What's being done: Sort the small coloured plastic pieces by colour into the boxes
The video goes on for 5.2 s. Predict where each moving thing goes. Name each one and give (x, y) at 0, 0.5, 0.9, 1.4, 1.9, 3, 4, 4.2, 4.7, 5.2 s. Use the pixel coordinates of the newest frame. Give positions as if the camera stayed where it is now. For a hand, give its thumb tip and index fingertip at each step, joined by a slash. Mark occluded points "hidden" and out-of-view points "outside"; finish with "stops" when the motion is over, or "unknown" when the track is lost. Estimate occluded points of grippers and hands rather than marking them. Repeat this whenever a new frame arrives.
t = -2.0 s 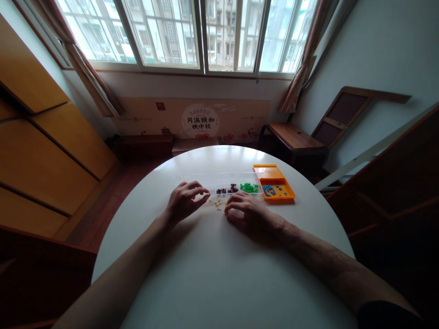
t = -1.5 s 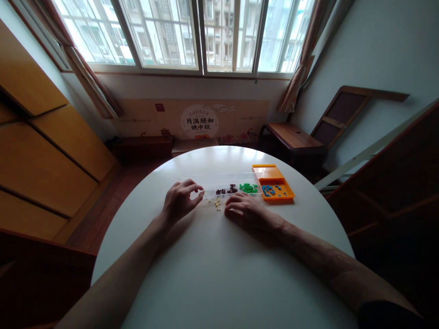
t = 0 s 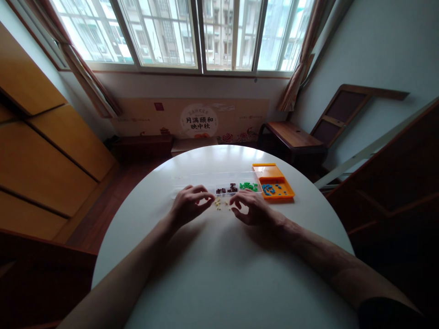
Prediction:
small yellow plastic piece: hidden hidden hidden (228, 203) (208, 190) hidden hidden hidden hidden hidden
small yellow plastic piece: hidden hidden hidden hidden hidden (222, 204) (210, 193) (204, 189) hidden hidden
left hand: (213, 198)/(213, 200) (201, 190)/(201, 192) (216, 198)/(215, 198) (227, 206)/(229, 206) (209, 191)/(210, 191) (220, 203)/(219, 205) (208, 194)/(210, 195) (203, 190)/(204, 190) (202, 191)/(203, 189) (226, 208)/(228, 209)

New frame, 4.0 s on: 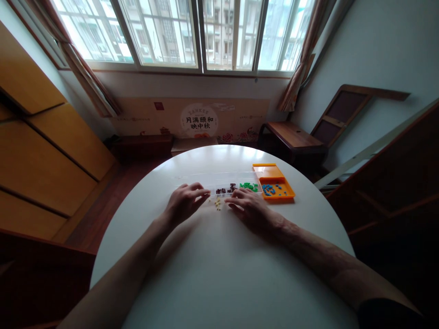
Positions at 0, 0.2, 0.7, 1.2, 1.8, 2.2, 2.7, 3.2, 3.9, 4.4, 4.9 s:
small yellow plastic piece: hidden hidden hidden (226, 205) (227, 205) (227, 204) (203, 188) hidden hidden hidden hidden
small yellow plastic piece: hidden hidden hidden hidden hidden hidden hidden hidden (228, 203) (225, 202) (203, 190)
left hand: (207, 195)/(210, 195) (202, 190)/(203, 191) (201, 191)/(202, 190) (225, 209)/(227, 210) (227, 207)/(228, 207) (226, 206)/(227, 206) (201, 187)/(201, 189) (200, 188)/(199, 191) (228, 206)/(229, 208) (226, 205)/(225, 205) (203, 190)/(203, 190)
right hand: (231, 205)/(225, 204) (231, 206)/(227, 206) (231, 204)/(231, 205) (230, 205)/(228, 204) (230, 206)/(230, 206) (230, 206)/(225, 205) (228, 214)/(221, 212) (229, 215)/(228, 217) (230, 206)/(229, 205) (232, 205)/(224, 202) (226, 214)/(216, 208)

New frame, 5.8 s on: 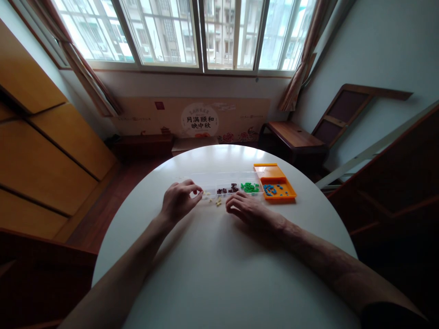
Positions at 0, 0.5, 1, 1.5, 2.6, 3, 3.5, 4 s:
small yellow plastic piece: hidden hidden (229, 208) (213, 194) hidden hidden hidden hidden
small yellow plastic piece: hidden hidden hidden hidden hidden hidden (228, 207) (220, 196)
left hand: (201, 192)/(201, 194) (217, 200)/(215, 199) (226, 208)/(227, 208) (214, 194)/(213, 195) (221, 210)/(223, 211) (227, 210)/(226, 210) (226, 209)/(227, 209) (218, 196)/(218, 198)
right hand: (230, 211)/(230, 214) (231, 208)/(232, 205) (232, 208)/(232, 206) (229, 213)/(225, 204) (229, 209)/(228, 210) (230, 206)/(230, 207) (229, 208)/(230, 208) (233, 208)/(231, 211)

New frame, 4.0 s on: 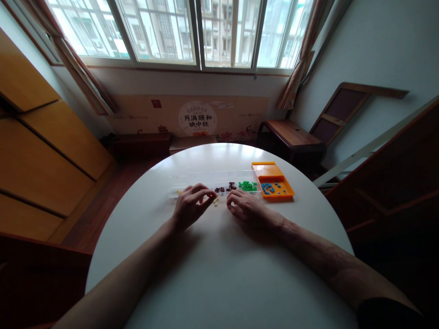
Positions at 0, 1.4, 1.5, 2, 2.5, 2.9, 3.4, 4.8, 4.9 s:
small yellow plastic piece: hidden (212, 197) (209, 193) (203, 186) hidden hidden hidden hidden hidden
small yellow plastic piece: hidden hidden hidden hidden hidden hidden (218, 201) (212, 200) (207, 192)
left hand: (215, 195)/(214, 196) (209, 196)/(209, 198) (208, 193)/(208, 194) (201, 187)/(201, 187) (215, 204)/(216, 204) (214, 204)/(214, 206) (215, 201)/(216, 204) (211, 197)/(211, 199) (205, 190)/(205, 192)

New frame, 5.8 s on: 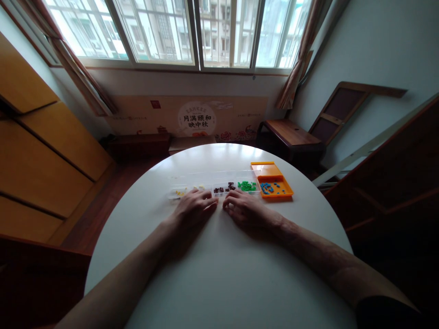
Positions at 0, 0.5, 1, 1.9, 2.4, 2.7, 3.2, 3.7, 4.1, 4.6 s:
small yellow plastic piece: hidden hidden hidden (223, 212) (203, 186) hidden hidden hidden hidden hidden
left hand: (214, 204)/(216, 203) (218, 210)/(221, 212) (219, 210)/(218, 211) (221, 215)/(220, 215) (202, 187)/(203, 186) (220, 207)/(219, 203) (222, 208)/(220, 208) (211, 196)/(210, 197) (199, 187)/(198, 187) (218, 207)/(219, 202)

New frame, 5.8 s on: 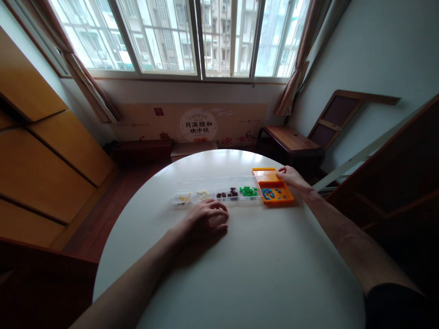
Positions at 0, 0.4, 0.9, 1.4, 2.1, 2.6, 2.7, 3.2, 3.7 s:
orange hinged plastic box: (272, 187) (289, 198) (280, 222) (256, 230) (245, 225) (244, 227) (244, 227) (257, 219) (280, 194)
left hand: (227, 227)/(227, 220) (226, 228)/(227, 221) (228, 242)/(230, 221) (225, 259)/(232, 220) (221, 242)/(227, 209) (222, 244)/(229, 211) (222, 242)/(229, 211) (224, 241)/(230, 215) (226, 239)/(230, 219)
right hand: (276, 176)/(278, 173) (298, 187)/(298, 184) (293, 207)/(295, 198) (270, 210)/(270, 205) (263, 227)/(258, 223) (257, 245)/(253, 226) (255, 246)/(253, 225) (264, 237)/(263, 210) (276, 204)/(288, 191)

